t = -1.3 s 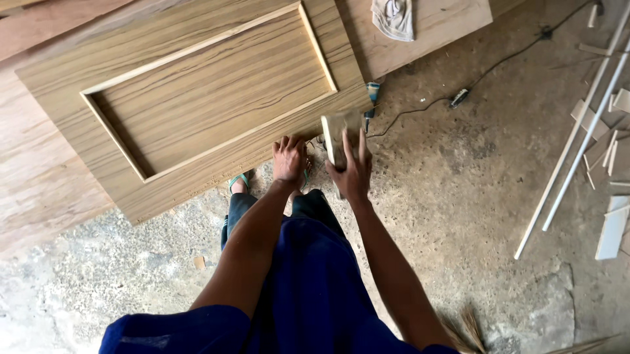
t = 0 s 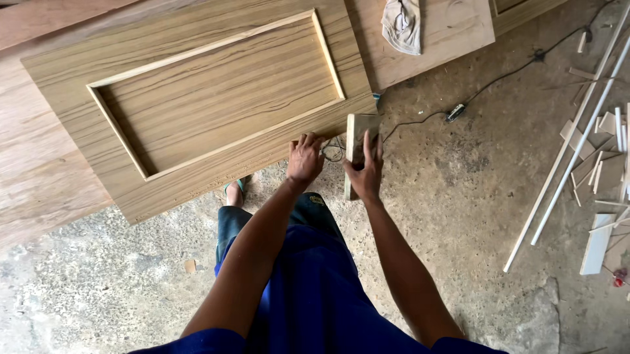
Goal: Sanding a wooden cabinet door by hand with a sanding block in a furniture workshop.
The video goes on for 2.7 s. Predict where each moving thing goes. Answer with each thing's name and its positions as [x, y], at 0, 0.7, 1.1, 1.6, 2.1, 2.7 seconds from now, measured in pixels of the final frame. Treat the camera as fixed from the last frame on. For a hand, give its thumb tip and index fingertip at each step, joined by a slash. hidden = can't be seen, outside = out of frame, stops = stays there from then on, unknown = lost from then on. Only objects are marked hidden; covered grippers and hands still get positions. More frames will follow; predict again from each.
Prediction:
wooden sanding block: [361, 149] [358, 141] [342, 146] [322, 159] [255, 178] [288, 170]
left hand: [324, 157]/[324, 144] [303, 164]/[305, 158] [245, 193]/[242, 176] [244, 179]/[238, 175] [233, 199]/[237, 185] [206, 215]/[202, 198]
right hand: [345, 160]/[369, 131] [344, 164]/[353, 133] [329, 164]/[337, 133] [306, 173]/[319, 142] [255, 203]/[248, 171] [269, 192]/[275, 162]

